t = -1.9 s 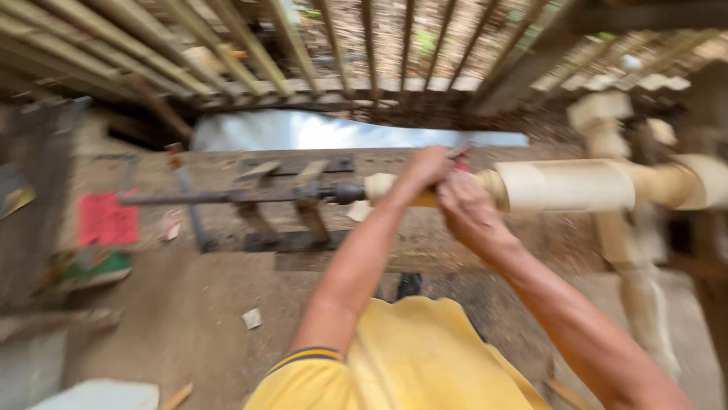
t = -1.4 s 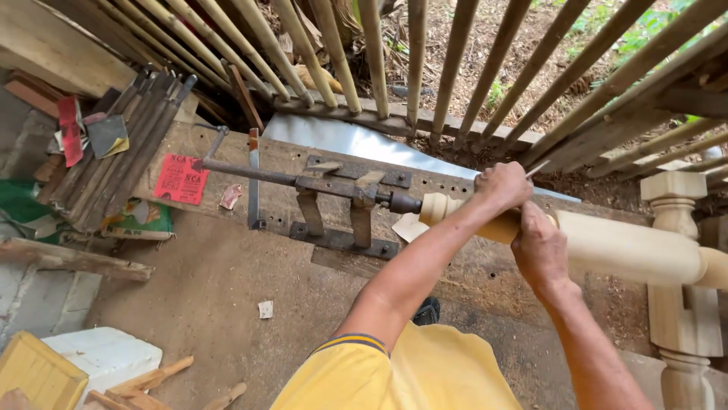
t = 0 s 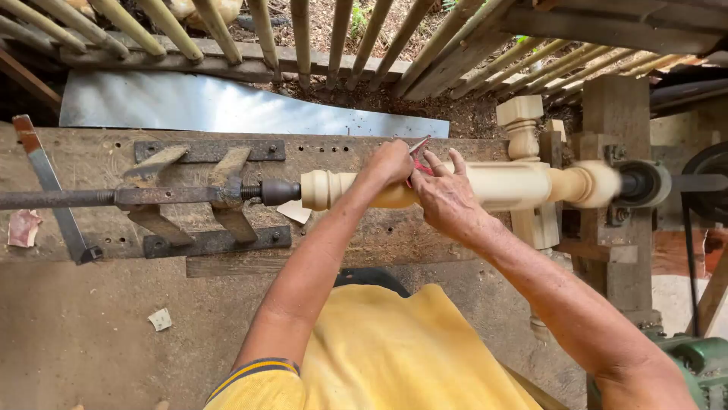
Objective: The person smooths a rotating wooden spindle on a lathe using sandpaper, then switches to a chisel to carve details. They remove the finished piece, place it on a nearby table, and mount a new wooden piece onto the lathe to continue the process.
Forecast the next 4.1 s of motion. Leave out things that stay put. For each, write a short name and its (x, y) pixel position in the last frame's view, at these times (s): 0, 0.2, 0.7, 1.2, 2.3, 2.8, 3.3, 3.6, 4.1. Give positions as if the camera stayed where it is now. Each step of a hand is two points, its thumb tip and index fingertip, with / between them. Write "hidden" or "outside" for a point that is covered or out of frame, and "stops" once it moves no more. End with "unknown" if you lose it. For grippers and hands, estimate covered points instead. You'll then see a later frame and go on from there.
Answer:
folded red-backed sandpaper: (419, 157) (421, 163) (415, 159) (392, 142) (401, 134) (406, 127) (408, 132) (403, 130) (439, 137)
left hand: (409, 162)/(404, 168) (408, 168)/(403, 171) (397, 173)/(395, 179) (394, 158)/(387, 163) (391, 156)/(379, 152) (397, 148)/(388, 147) (397, 151)/(387, 147) (391, 148)/(380, 144) (427, 153)/(437, 146)
right hand: (434, 196)/(414, 170) (425, 199)/(421, 182) (418, 204)/(431, 201) (394, 198)/(383, 176) (396, 198)/(400, 166) (399, 194)/(405, 162) (386, 192)/(397, 162) (377, 185)/(390, 157) (445, 192)/(428, 187)

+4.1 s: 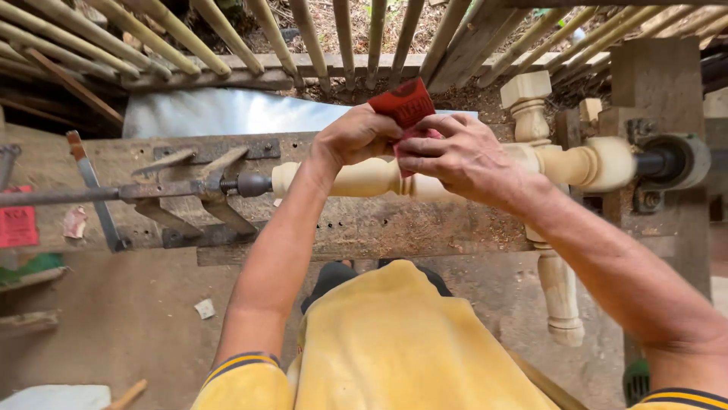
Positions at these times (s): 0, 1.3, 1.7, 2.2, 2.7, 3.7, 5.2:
folded red-backed sandpaper: (406, 112) (410, 136) (406, 129) (409, 136) (404, 134) (562, 114) (540, 113)
left hand: (399, 131)/(412, 122) (411, 161)/(416, 148) (412, 153)/(414, 143) (407, 159)/(412, 151) (406, 157)/(410, 150) (542, 110)/(533, 111) (518, 116)/(507, 113)
right hand: (417, 166)/(397, 163) (427, 185)/(411, 187) (426, 174)/(408, 180) (428, 184)/(411, 188) (412, 196)/(418, 190) (561, 150)/(549, 141) (550, 142)/(536, 142)

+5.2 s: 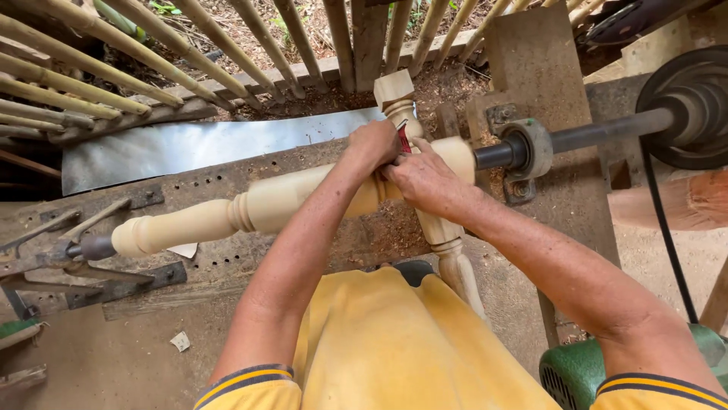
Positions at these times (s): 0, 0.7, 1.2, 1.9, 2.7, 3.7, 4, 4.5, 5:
folded red-backed sandpaper: (404, 140) (397, 139) (395, 127) (391, 136) (398, 147) (412, 131) (411, 134) (404, 135) (422, 110)
left hand: (393, 142)/(386, 139) (386, 139)/(381, 139) (386, 137)/(385, 141) (385, 145)/(379, 146) (386, 145)/(378, 152) (408, 131)/(405, 134) (405, 132)/(396, 137) (394, 136)/(390, 138) (414, 132)/(427, 112)
right hand: (405, 176)/(393, 178) (399, 182)/(392, 178) (410, 170)/(387, 161) (408, 185)/(383, 179) (394, 195)/(391, 167) (413, 187)/(410, 160) (410, 186)/(410, 159) (400, 182)/(397, 160) (440, 170)/(413, 158)

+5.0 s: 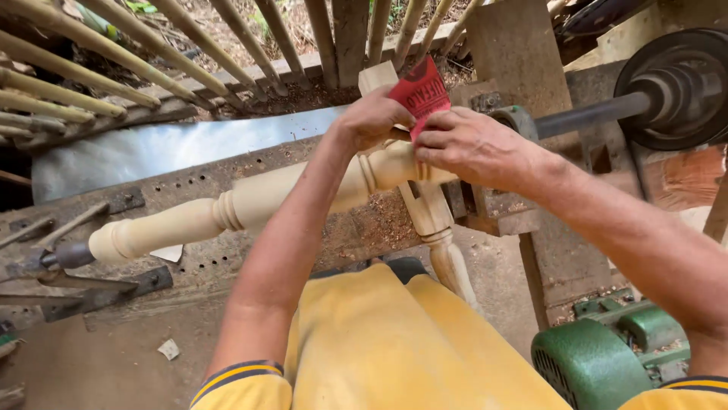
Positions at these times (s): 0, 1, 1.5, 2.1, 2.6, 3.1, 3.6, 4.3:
folded red-backed sandpaper: (422, 98) (412, 114) (445, 121) (480, 161) (460, 175) (456, 176) (437, 182) (433, 183)
left hand: (414, 120)/(427, 100) (409, 124)/(415, 120) (427, 123)/(431, 135) (462, 148)/(459, 148) (447, 157)/(455, 154) (443, 159)/(454, 154) (424, 166)/(448, 163) (421, 171)/(443, 166)
right hand: (442, 157)/(415, 146) (436, 164)/(418, 160) (457, 111)/(471, 89) (480, 167)/(482, 162) (465, 180)/(474, 176) (462, 185)/(471, 177) (444, 199)/(462, 173) (436, 202)/(451, 179)

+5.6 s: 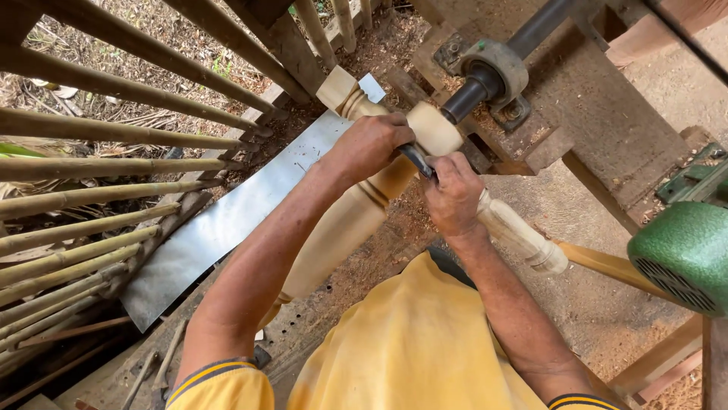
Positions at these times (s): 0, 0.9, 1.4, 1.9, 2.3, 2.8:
folded red-backed sandpaper: (417, 159) (379, 182) (381, 194) (375, 189) (378, 191) (385, 205)
left hand: (403, 150)/(404, 147) (369, 175)/(374, 175) (363, 182)/(378, 184) (359, 176)/(365, 181) (364, 177)/(364, 180) (376, 189)/(373, 191)
right hand: (424, 166)/(428, 160) (391, 193)/(391, 184) (399, 209)/(390, 196) (388, 207)/(389, 205) (390, 206)/(394, 205) (398, 217)/(389, 207)

